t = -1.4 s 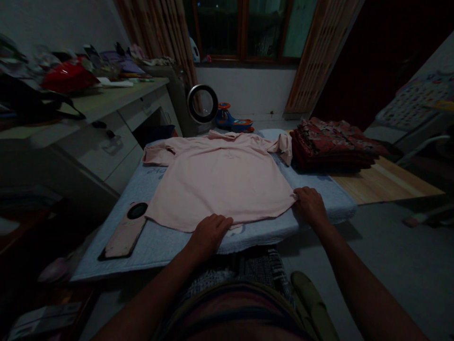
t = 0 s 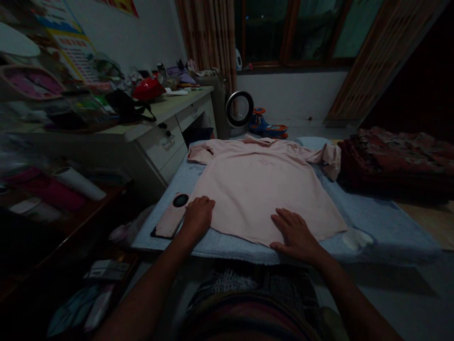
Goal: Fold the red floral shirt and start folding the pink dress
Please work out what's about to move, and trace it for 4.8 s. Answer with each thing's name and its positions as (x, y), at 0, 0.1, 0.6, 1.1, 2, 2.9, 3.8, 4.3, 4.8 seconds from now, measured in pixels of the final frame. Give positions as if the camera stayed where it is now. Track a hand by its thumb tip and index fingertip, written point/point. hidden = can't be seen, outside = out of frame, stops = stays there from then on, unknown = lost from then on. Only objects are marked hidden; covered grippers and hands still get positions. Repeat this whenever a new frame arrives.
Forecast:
left hand: (211, 207)/(213, 206) (200, 199)/(201, 197) (194, 199)/(199, 189) (190, 202)/(192, 205) (244, 197)/(243, 194) (256, 163)/(256, 164) (255, 162)/(254, 156) stops
right hand: (271, 244)/(272, 218) (273, 247)/(272, 218) (252, 230)/(251, 214) (249, 243)/(249, 213) (256, 183)/(253, 181) (260, 170)/(260, 169) (266, 168)/(265, 165) stops

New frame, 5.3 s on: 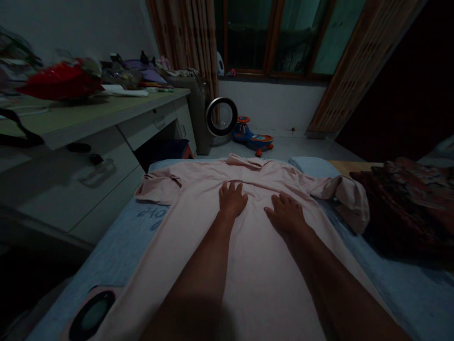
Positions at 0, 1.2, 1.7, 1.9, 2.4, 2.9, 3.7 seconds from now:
pink dress: (248, 232) (246, 218) stops
left hand: (246, 195)/(241, 184) (245, 195)/(245, 184) (252, 197)/(245, 185) (253, 198)/(245, 185) (253, 198)/(246, 186) (251, 197)/(251, 196) (248, 197)/(253, 195)
right hand: (267, 207)/(273, 198) (265, 162)/(262, 161) (267, 158)/(266, 156) (274, 163)/(275, 161) (272, 161)/(274, 158) (259, 172)/(259, 169) (266, 173)/(271, 172)

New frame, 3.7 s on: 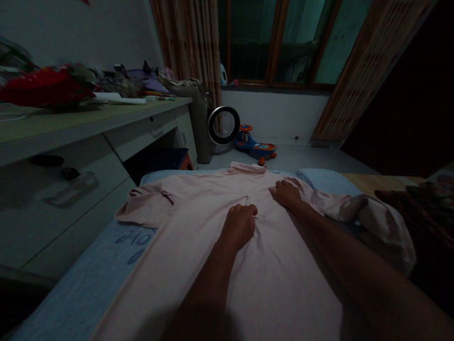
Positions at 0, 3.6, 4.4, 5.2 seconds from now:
pink dress: (251, 246) (249, 258) (250, 256) (249, 277)
left hand: (252, 218)/(257, 216) (262, 228)/(261, 213) (249, 213)/(248, 208) (195, 246)/(199, 233)

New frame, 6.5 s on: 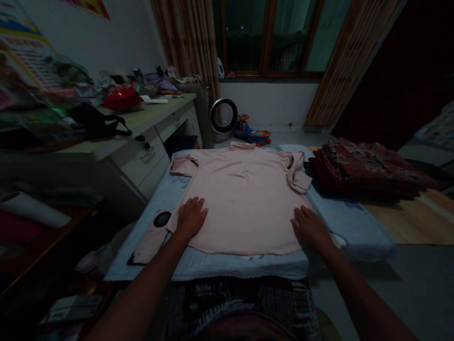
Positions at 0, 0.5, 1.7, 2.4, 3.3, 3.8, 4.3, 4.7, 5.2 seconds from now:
pink dress: (243, 191) (239, 194) (239, 188) (239, 188) (239, 187) (239, 185) (240, 182) (241, 186) (241, 187)
left hand: (205, 209)/(202, 200) (208, 207)/(206, 198) (188, 161)/(186, 157) (198, 164)/(203, 162) (209, 152)/(211, 151) (210, 152)/(210, 148) unknown
right hand: (293, 219)/(294, 213) (242, 196)/(243, 192) (231, 172)/(231, 170) stops

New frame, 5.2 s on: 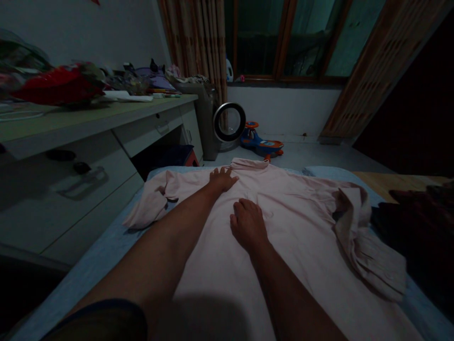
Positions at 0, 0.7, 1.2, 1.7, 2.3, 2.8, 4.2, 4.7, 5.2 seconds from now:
left hand: (238, 178)/(230, 170) (244, 171)/(251, 158) (250, 191)/(249, 190) (242, 193)/(245, 189) (234, 161)/(234, 153) (244, 183)/(241, 177) (259, 206)/(256, 194) stops
right hand: (233, 215)/(233, 209) (236, 213)/(234, 209) (270, 196)/(265, 187) (272, 199)/(270, 190) (272, 198)/(271, 187) (262, 206)/(261, 199) unknown

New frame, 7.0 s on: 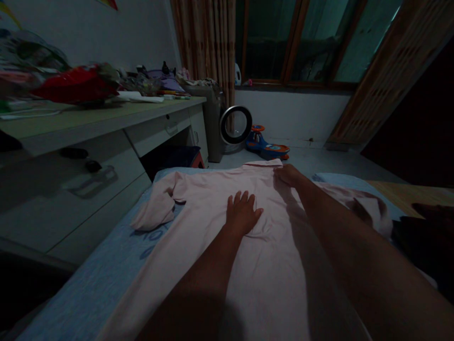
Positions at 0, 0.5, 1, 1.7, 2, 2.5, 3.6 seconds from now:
pink dress: (254, 242) (254, 242) (254, 242) (255, 243) (255, 243) (255, 243) (250, 271)
left hand: (261, 209)/(254, 196) (262, 209)/(254, 196) (262, 209)/(254, 196) (262, 209)/(254, 196) (261, 209)/(254, 196) (259, 207)/(252, 196) (195, 217)/(194, 205)

